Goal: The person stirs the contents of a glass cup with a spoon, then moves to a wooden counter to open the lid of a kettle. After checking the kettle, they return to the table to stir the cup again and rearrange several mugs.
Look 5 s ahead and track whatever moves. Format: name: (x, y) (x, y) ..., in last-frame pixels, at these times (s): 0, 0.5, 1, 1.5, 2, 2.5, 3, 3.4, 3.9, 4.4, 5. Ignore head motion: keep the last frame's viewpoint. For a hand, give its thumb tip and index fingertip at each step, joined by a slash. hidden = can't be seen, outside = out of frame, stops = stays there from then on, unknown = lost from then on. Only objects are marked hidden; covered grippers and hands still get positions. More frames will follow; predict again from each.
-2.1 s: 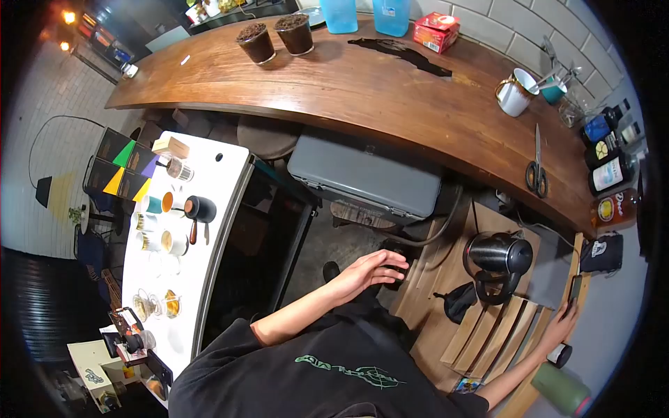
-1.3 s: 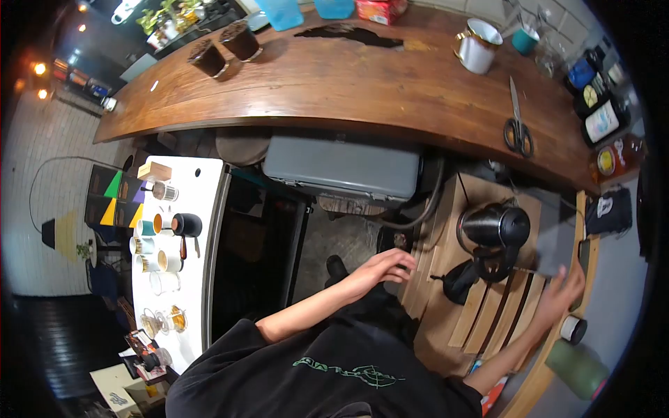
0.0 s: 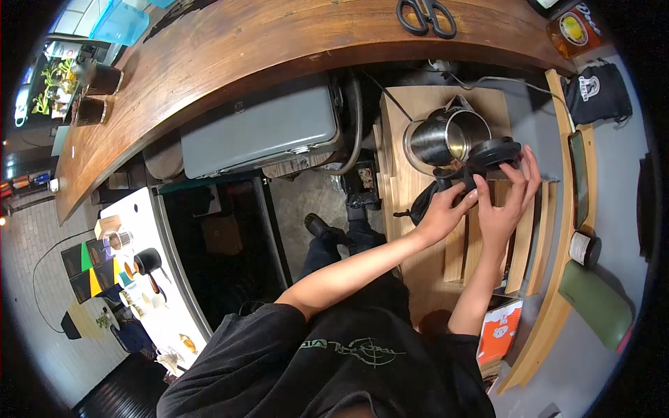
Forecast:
black kettle lid: (493, 153) (498, 158) (505, 167) (508, 170) (492, 149) (482, 150) (466, 142) (462, 143) (445, 153) (184, 399) hidden
left hand: (476, 194)/(473, 191) (470, 199)/(472, 186) (471, 204)/(471, 193) (472, 199)/(472, 192) (474, 192)/(473, 192) (474, 192)/(473, 194) (474, 192)/(466, 197) (472, 197)/(465, 198) (277, 264)/(305, 264) (168, 346)/(173, 343) (175, 363)/(183, 364)
right hand: (477, 172)/(502, 162) (469, 159)/(522, 145) (478, 163)/(525, 148) (479, 159)/(522, 142) (463, 137)/(498, 114) (466, 143)/(490, 123) (457, 135)/(483, 117) (456, 135)/(483, 117) (448, 127)/(467, 110) (168, 333)/(173, 333) (154, 341)/(160, 339)

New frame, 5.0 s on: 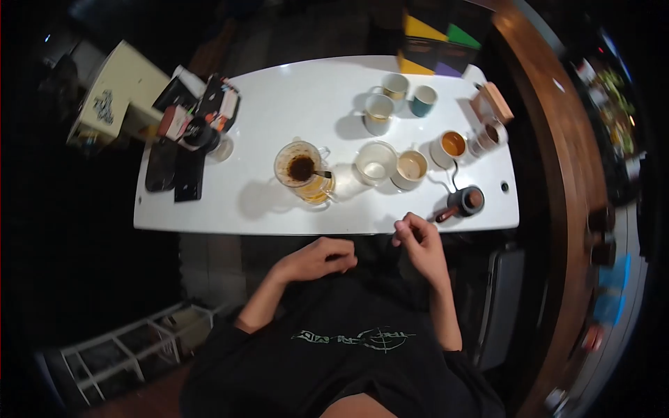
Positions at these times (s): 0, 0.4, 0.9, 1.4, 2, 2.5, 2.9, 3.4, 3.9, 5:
metal spoon: (322, 173) (322, 173) (349, 185) (345, 183) (343, 179) (351, 175) (337, 181) (334, 185) (335, 182) (339, 173)
left hand: (357, 262)/(344, 266) (294, 220)/(281, 210) (298, 200)/(273, 155) (308, 193)/(294, 154) (311, 191)/(303, 160) stops
right hand: (396, 223)/(399, 238) (341, 195)/(359, 188) (309, 178)/(324, 185) (311, 176)/(318, 174) (315, 167)/(320, 171) (338, 152)/(339, 173) (310, 180)/(315, 178) (307, 187)/(313, 183) (309, 181)/(314, 180) (309, 172)/(314, 168)

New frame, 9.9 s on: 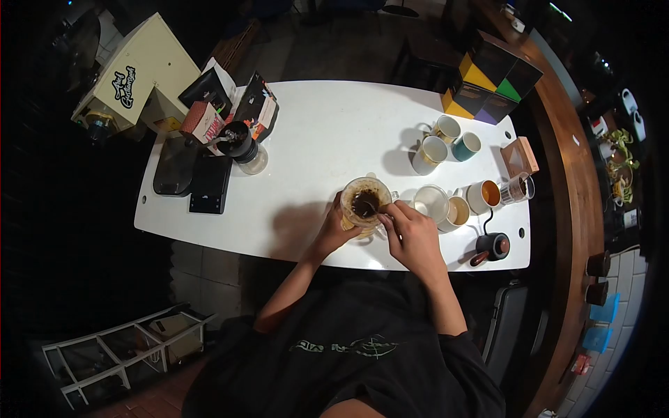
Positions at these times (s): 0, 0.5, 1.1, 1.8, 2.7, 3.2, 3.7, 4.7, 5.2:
right hand: (382, 220)/(387, 216) (384, 215)/(390, 215) (387, 210)/(394, 210) (388, 209)/(394, 208) (381, 210)/(387, 209) (384, 209)/(388, 208) (385, 205)/(390, 206) (388, 221)/(390, 218) (391, 208)/(395, 207)

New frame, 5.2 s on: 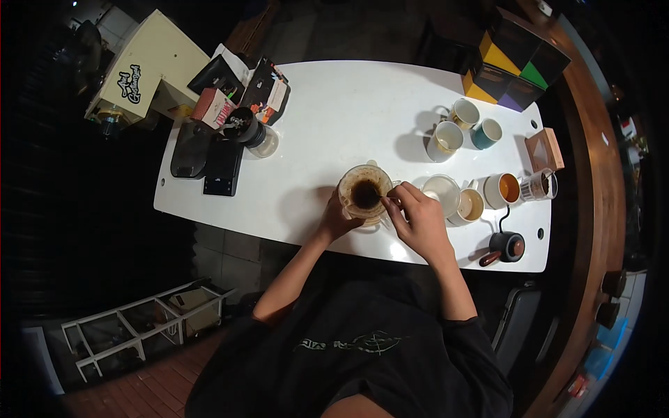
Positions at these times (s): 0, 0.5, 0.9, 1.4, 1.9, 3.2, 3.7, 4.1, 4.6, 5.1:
right hand: (388, 201)/(394, 200) (381, 204)/(390, 203) (383, 202)/(388, 202) (381, 198)/(385, 201) (383, 204)/(385, 202) (374, 201)/(379, 201) (372, 201)/(378, 200) (377, 197)/(385, 197) (382, 202)/(389, 202) (384, 207)/(388, 205)

